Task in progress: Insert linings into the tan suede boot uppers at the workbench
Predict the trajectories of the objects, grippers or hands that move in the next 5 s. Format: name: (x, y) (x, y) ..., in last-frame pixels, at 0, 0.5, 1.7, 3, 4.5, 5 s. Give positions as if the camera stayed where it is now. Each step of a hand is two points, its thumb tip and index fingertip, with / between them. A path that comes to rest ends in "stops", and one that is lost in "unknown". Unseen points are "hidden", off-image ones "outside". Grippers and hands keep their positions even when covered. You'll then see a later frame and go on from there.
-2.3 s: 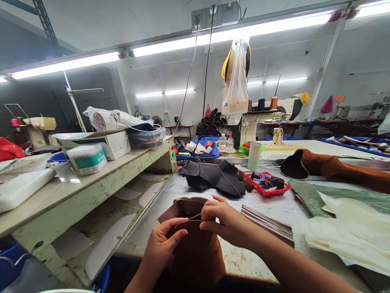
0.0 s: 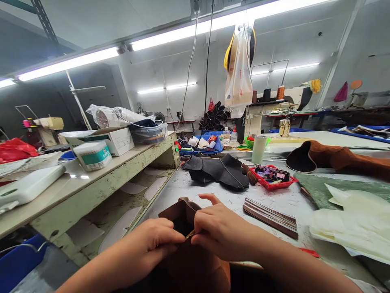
tan suede boot upper with black lining: (195, 259) (202, 253) (231, 248) (254, 256) (252, 248) (251, 242)
left hand: (175, 245)/(181, 262) (184, 251)/(186, 260) (205, 228)/(210, 237) (218, 229)/(214, 239) (215, 219)/(225, 215) (220, 206)/(226, 214)
right hand: (193, 239)/(201, 240) (208, 244)/(218, 241) (223, 217)/(233, 226) (237, 236)/(249, 232) (231, 205)/(240, 211) (239, 203)/(247, 205)

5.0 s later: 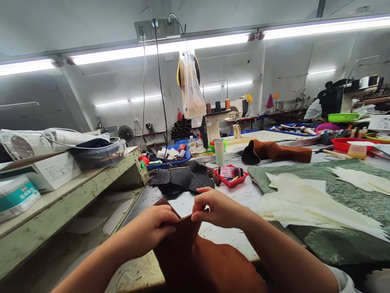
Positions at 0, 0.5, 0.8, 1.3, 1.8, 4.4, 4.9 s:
tan suede boot upper with black lining: (201, 259) (201, 252) (198, 253) (201, 247) (201, 244) hidden (164, 240)
left hand: (172, 229)/(179, 235) (184, 225)/(177, 235) (182, 226)/(185, 230) (184, 220)/(182, 231) (187, 219)/(192, 229) unknown
right hand: (191, 219)/(198, 219) (190, 222)/(198, 223) (186, 217)/(194, 220) (186, 215)/(196, 214) (184, 223)/(188, 214) (192, 225)/(201, 219) (184, 247)/(183, 238)

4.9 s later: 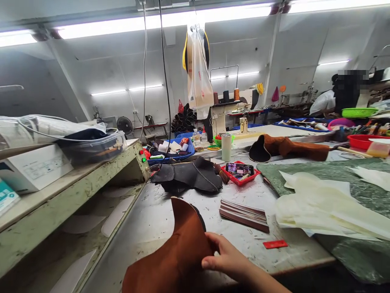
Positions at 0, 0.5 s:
tan suede boot upper with black lining: (174, 254) (172, 232)
right hand: (200, 266)/(195, 248) (188, 286)/(184, 244)

